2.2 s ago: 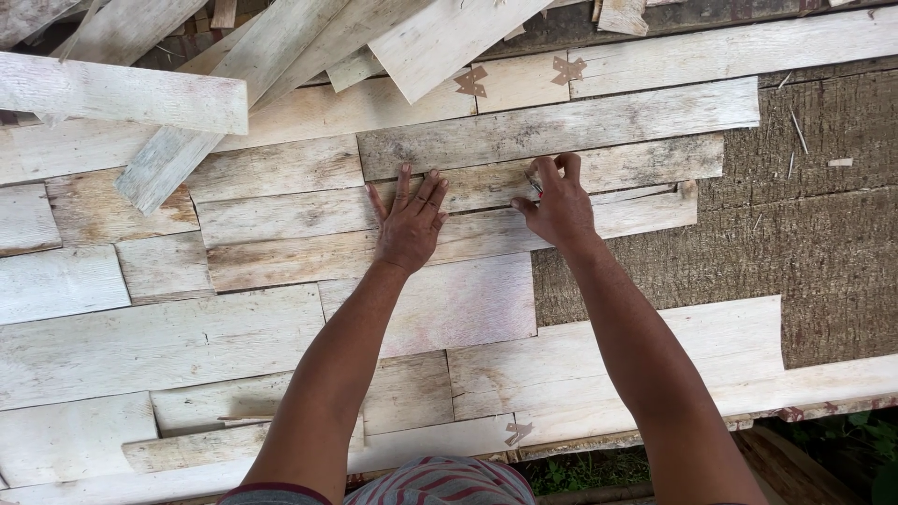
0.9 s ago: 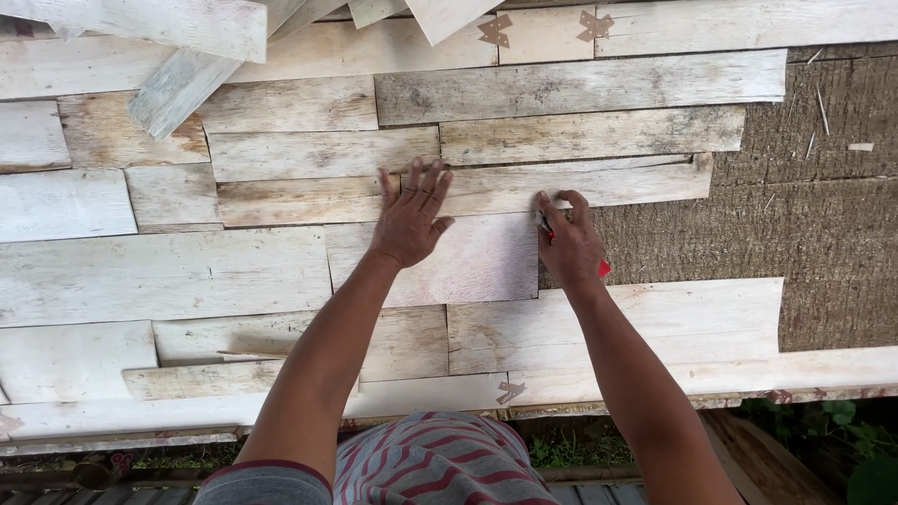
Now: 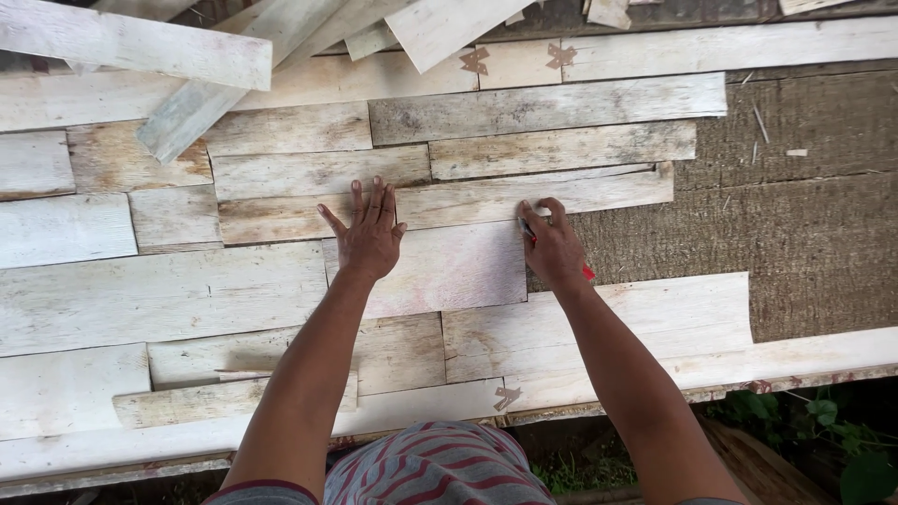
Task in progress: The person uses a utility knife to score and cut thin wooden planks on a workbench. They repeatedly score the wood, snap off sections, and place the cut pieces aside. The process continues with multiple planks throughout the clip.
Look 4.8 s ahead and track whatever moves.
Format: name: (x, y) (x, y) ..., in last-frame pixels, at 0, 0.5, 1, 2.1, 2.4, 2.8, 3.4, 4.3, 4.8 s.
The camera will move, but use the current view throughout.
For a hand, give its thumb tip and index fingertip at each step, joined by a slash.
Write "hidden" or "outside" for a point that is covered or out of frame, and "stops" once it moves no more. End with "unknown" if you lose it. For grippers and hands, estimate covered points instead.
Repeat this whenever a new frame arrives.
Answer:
red utility knife: (556, 250) (551, 310) (517, 353) (534, 291) (533, 290) (543, 284) (541, 252) (536, 239) (536, 287)
left hand: (404, 222)/(392, 187) (408, 332)/(410, 295) (412, 359)/(407, 319) (459, 354)/(434, 312) (456, 351)/(432, 310) (461, 346)/(433, 308) (462, 269)/(429, 230) (447, 272)/(422, 229) (424, 331)/(393, 298)
right hand: (526, 233)/(522, 205) (541, 312)/(552, 287) (515, 363)/(526, 327) (522, 301)/(532, 286) (521, 299)/(531, 288) (525, 289)/(536, 279) (538, 245)/(532, 219) (534, 241)/(530, 215) (528, 283)/(528, 260)

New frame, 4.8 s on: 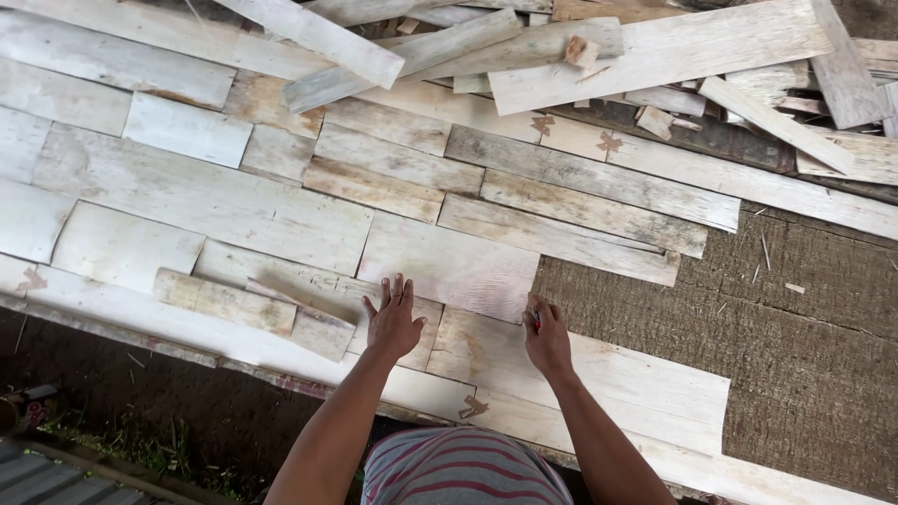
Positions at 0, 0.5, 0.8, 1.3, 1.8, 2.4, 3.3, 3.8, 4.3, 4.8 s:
red utility knife: (532, 320) (482, 320) (466, 296) (502, 168) (517, 130) (475, 191) (415, 291) (403, 324) (453, 372) (547, 447)
long wide pale wooden plank: (659, 55) (659, 55) (659, 55) (659, 55) (639, 30) (596, 45) (457, 159) (466, 241) (521, 309) (619, 378)
left hand: (424, 318)/(409, 282) (370, 281)/(362, 247) (382, 232)/(382, 213) (455, 131)/(460, 106) (488, 131)/(491, 94) (456, 198)/(467, 169) (340, 270)/(349, 261) (309, 259)/(318, 261) (379, 282)/(380, 287) (448, 330)/(451, 335)
right hand: (526, 313)/(533, 295) (466, 312)/(480, 296) (456, 260)/(471, 252) (514, 126)/(520, 134) (535, 95)/(540, 99) (465, 179)/(482, 172) (427, 251)/(437, 248) (405, 287)/(419, 286) (467, 337)/(472, 335) (568, 416)/(577, 404)

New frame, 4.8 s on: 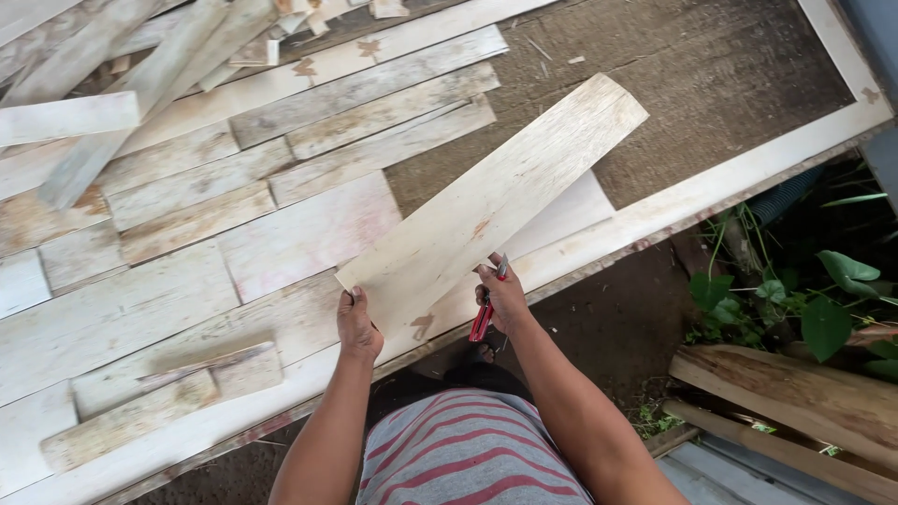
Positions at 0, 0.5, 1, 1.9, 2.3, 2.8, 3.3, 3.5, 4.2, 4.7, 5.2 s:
red utility knife: (487, 304) (564, 289) (611, 253) (628, 206) (656, 198) (686, 168) (722, 185) (733, 184) (722, 140) (683, 153) (684, 151)
long wide pale wooden plank: (491, 208) (527, 167) (559, 112) (597, 90) (637, 105) (669, 113) (698, 140) (710, 136) (736, 118) stops
left hand: (356, 288)/(362, 290) (412, 265)/(418, 262) (433, 207)/(438, 207) (478, 177)/(485, 184) (510, 167)/(516, 170) (520, 178)/(526, 183) (562, 188)/(563, 193) (581, 180)/(575, 181) (610, 163)/(592, 148) (623, 204)/(609, 165) (626, 212)/(612, 166)
right hand: (482, 268)/(485, 255) (558, 251)/(559, 236) (611, 216)/(619, 209) (613, 210)/(619, 200) (658, 155)/(652, 160) (682, 133)/(685, 135) (712, 157)/(715, 156) (723, 155)/(728, 158) (712, 149)/(712, 133) (691, 172)/(668, 140) (692, 167)/(669, 137)

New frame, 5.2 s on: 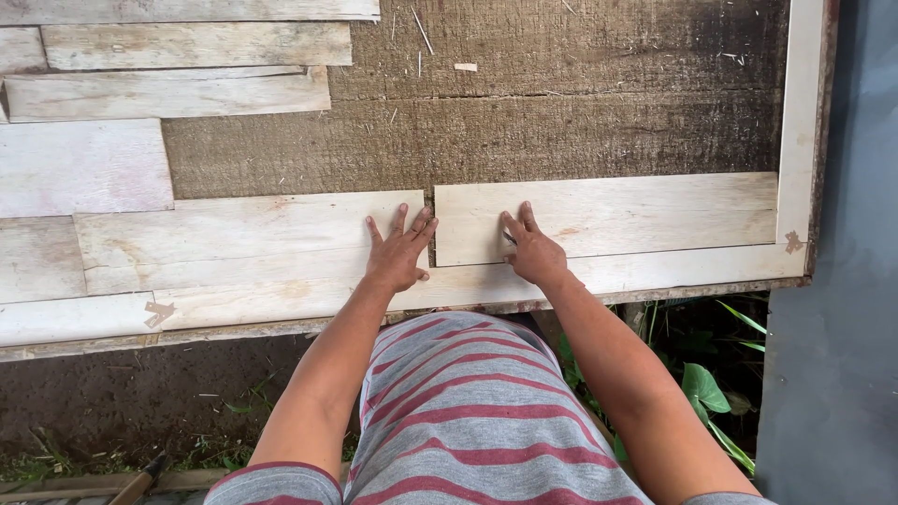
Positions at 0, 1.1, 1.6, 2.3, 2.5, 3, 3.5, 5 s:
red utility knife: (511, 238) (546, 263) (504, 235) (489, 240) (490, 241) (490, 241) (489, 238) (489, 273)
right hand: (507, 262)/(506, 215) (510, 258)/(510, 219) (471, 239)/(468, 197) (454, 250)/(446, 203) (455, 250)/(447, 203) (454, 249)/(446, 202) (453, 250)/(445, 201) (478, 294)/(483, 289)

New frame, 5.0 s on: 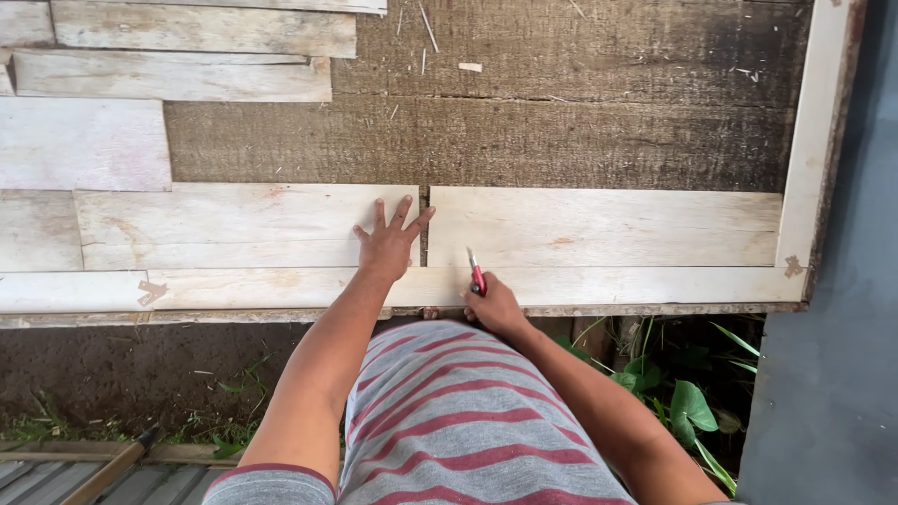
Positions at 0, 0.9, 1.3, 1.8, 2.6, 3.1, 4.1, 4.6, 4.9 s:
red utility knife: (477, 276) (428, 263) (428, 264) (428, 261) (430, 226) (432, 241) (434, 250) (432, 250) (428, 246)
left hand: (405, 261)/(428, 210) (398, 265)/(421, 217) (386, 247)/(414, 194) (394, 246)/(423, 189) (397, 233)/(423, 182) (398, 232)/(425, 181) (399, 234)/(411, 179) (396, 232)/(408, 179) (384, 229)/(388, 179)
right hand: (464, 297)/(469, 292) (412, 270)/(438, 248) (412, 272)/(436, 246) (412, 268)/(435, 246) (423, 235)/(435, 230) (423, 251)/(437, 242) (411, 260)/(441, 251) (408, 258)/(440, 250) (405, 254)/(436, 245)

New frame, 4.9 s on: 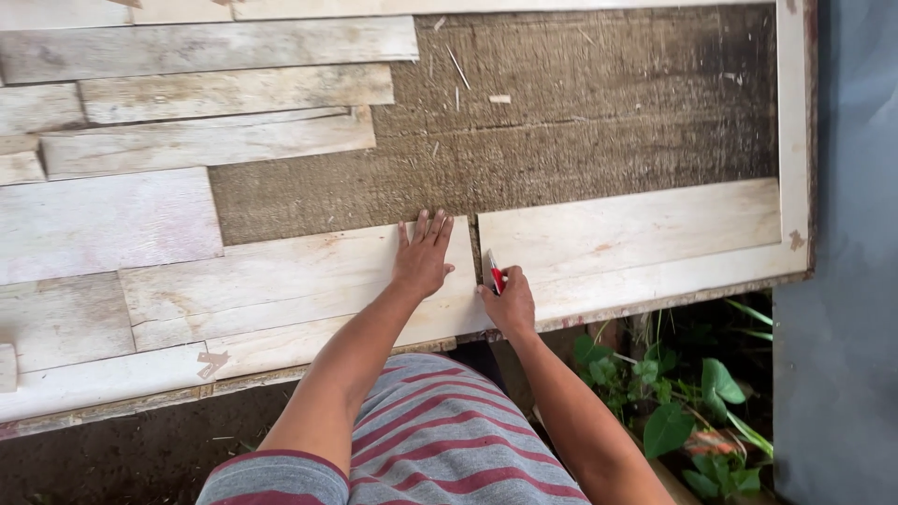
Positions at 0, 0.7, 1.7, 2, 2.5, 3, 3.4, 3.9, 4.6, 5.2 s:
red utility knife: (497, 278) (489, 239) outside outside (418, 69) (493, 305) (502, 309) (512, 311) (502, 302) (501, 300)
small pale wooden strip: hidden outside outside outside (377, 17) (462, 261) (476, 267) (478, 261) stops
left hand: (452, 268)/(450, 220) (385, 256)/(359, 218) (322, 25)/outside (336, 15)/outside (366, 61)/(344, 51) (451, 251)/(438, 213) (473, 255)/(462, 237) (471, 253)/(467, 221) stops
right hand: (478, 289)/(502, 276) (481, 249)/(489, 246) outside outside (384, 58)/(399, 63) (469, 297)/(476, 292) (483, 298)/(487, 295) (493, 299)/(498, 295) (487, 306)/(492, 300) (484, 304)/(491, 298)

